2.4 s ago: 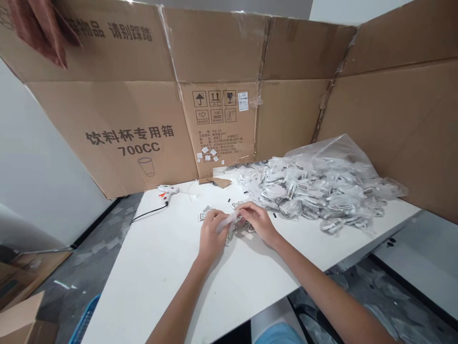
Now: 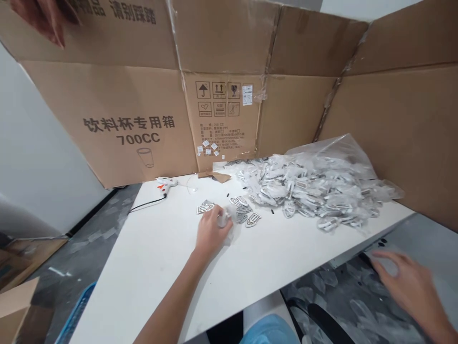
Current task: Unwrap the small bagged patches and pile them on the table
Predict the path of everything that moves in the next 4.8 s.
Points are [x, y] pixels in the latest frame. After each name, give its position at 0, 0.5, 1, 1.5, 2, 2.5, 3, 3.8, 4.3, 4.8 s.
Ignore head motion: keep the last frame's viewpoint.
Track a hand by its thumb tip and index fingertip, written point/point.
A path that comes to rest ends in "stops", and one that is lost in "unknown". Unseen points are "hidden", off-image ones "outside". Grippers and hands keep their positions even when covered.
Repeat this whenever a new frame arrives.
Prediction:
clear plastic patch bag: [225, 223] [226, 218] [222, 215] [213, 213] [210, 207] [213, 212] hidden hidden hidden hidden
clear plastic patch bag: hidden [321, 221] [243, 203] [234, 212] [237, 199] [231, 208] [234, 220] [236, 207] [347, 254] hidden
left hand: [228, 219]/[223, 217] [217, 208]/[220, 206] [218, 207]/[218, 210] [208, 204]/[209, 206] [197, 203]/[195, 207] [214, 211]/[218, 208] [224, 210]/[228, 221] [230, 220]/[236, 210] [262, 255]/[264, 249] [242, 231]/[245, 230]
right hand: [378, 260]/[378, 260] [318, 220]/[321, 225] [250, 197]/[244, 200] [233, 210]/[231, 206] [248, 196]/[244, 196] [240, 198]/[242, 206] [236, 203]/[240, 213] [238, 207]/[235, 207] [342, 236]/[344, 236] unknown

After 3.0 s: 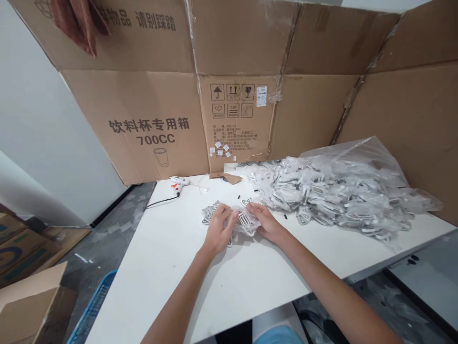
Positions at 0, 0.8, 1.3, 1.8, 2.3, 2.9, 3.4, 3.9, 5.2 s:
clear plastic patch bag: [245, 222] [248, 209] [371, 268] hidden hidden hidden hidden hidden hidden
clear plastic patch bag: hidden hidden hidden hidden [302, 208] [240, 214] [232, 217] [234, 213] [278, 194]
left hand: [236, 212]/[239, 223] [242, 222]/[248, 212] [273, 261]/[276, 255] [253, 233]/[256, 233] [251, 230]/[253, 231] [245, 221]/[239, 211] [225, 208]/[224, 211] [229, 207]/[230, 211] [238, 221]/[235, 214]
right hand: [248, 205]/[252, 215] [250, 209]/[246, 209] [366, 248]/[367, 248] unknown

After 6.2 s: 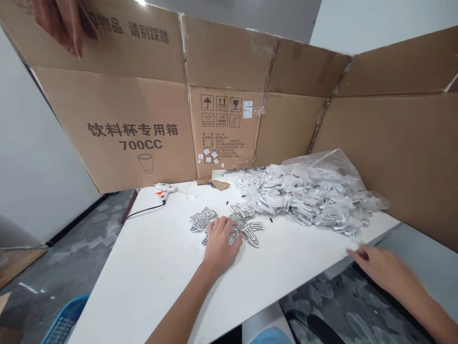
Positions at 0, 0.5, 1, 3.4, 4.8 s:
clear plastic patch bag: hidden [301, 209] [294, 206] [241, 213] [297, 249]
left hand: [238, 235]/[239, 229] [236, 233]/[237, 230] [235, 232]/[238, 231] [230, 216]/[230, 219] [230, 224]/[227, 219]
right hand: [341, 241]/[350, 249] [300, 213]/[302, 203] [296, 206]/[293, 198] [254, 203]/[253, 209] [307, 233]/[305, 228]

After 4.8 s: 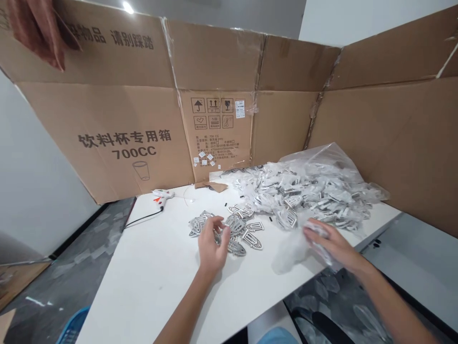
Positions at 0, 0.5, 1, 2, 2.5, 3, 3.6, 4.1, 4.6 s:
clear plastic patch bag: hidden [325, 238] [229, 218] [222, 219] [228, 218] [232, 219] [221, 227] [218, 220] [224, 216]
left hand: [226, 228]/[224, 222] [224, 226]/[224, 225] [230, 228]/[230, 225] [221, 219]/[221, 216] [217, 217]/[216, 219] [228, 222]/[227, 222] [218, 218]/[219, 221] [209, 216]/[208, 217] [209, 214]/[209, 216]

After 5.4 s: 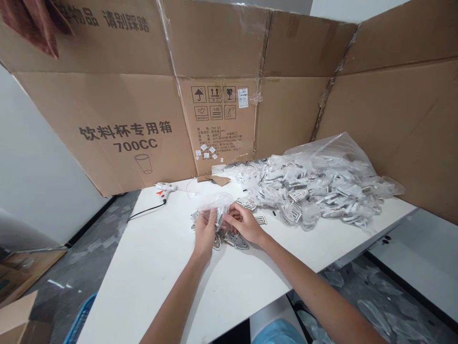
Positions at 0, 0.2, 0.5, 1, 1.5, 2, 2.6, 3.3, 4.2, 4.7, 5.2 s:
clear plastic patch bag: [218, 204] [221, 205] [233, 203] [237, 210] [256, 212] hidden hidden hidden hidden hidden hidden
clear plastic patch bag: hidden hidden hidden hidden hidden hidden [315, 221] [231, 216] [240, 204] [304, 241] hidden
left hand: [217, 207]/[218, 212] [227, 210]/[225, 218] [235, 219]/[218, 201] [241, 225]/[231, 210] [238, 230]/[236, 220] [239, 226]/[235, 218] [243, 235]/[241, 219] [228, 222]/[231, 215] [225, 215]/[221, 216] [236, 230]/[237, 225] [237, 224]/[237, 222]
right hand: [224, 217]/[227, 216] [228, 209]/[233, 218] [239, 200]/[240, 209] [244, 201]/[247, 214] [272, 207]/[274, 215] unknown

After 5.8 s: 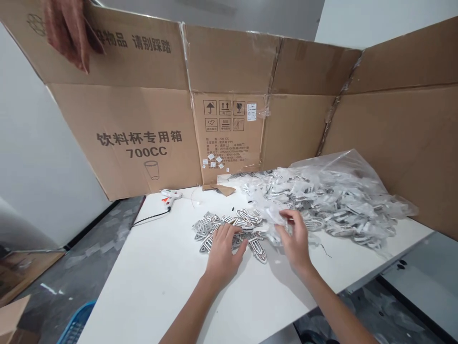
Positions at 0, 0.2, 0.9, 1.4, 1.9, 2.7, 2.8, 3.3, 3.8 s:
bunch of clear patch bags: [274, 222] [246, 216] [239, 214] [246, 208] [244, 203] [250, 209] [256, 210] [302, 259] hidden
black and white shield patch: hidden hidden hidden hidden hidden [237, 270] [237, 270] [247, 257] hidden
left hand: [243, 239]/[242, 236] [242, 239]/[237, 224] [227, 225]/[223, 221] [216, 220]/[221, 218] [207, 217]/[209, 221] [217, 222]/[220, 223] [221, 224]/[223, 225] [264, 271]/[265, 261] [267, 263]/[261, 266]
right hand: [278, 222]/[280, 215] [249, 209]/[251, 205] [251, 211]/[254, 204] [247, 213]/[258, 203] [250, 212]/[253, 206] [270, 204]/[267, 207] [274, 205]/[271, 207] [316, 255]/[311, 246] unknown

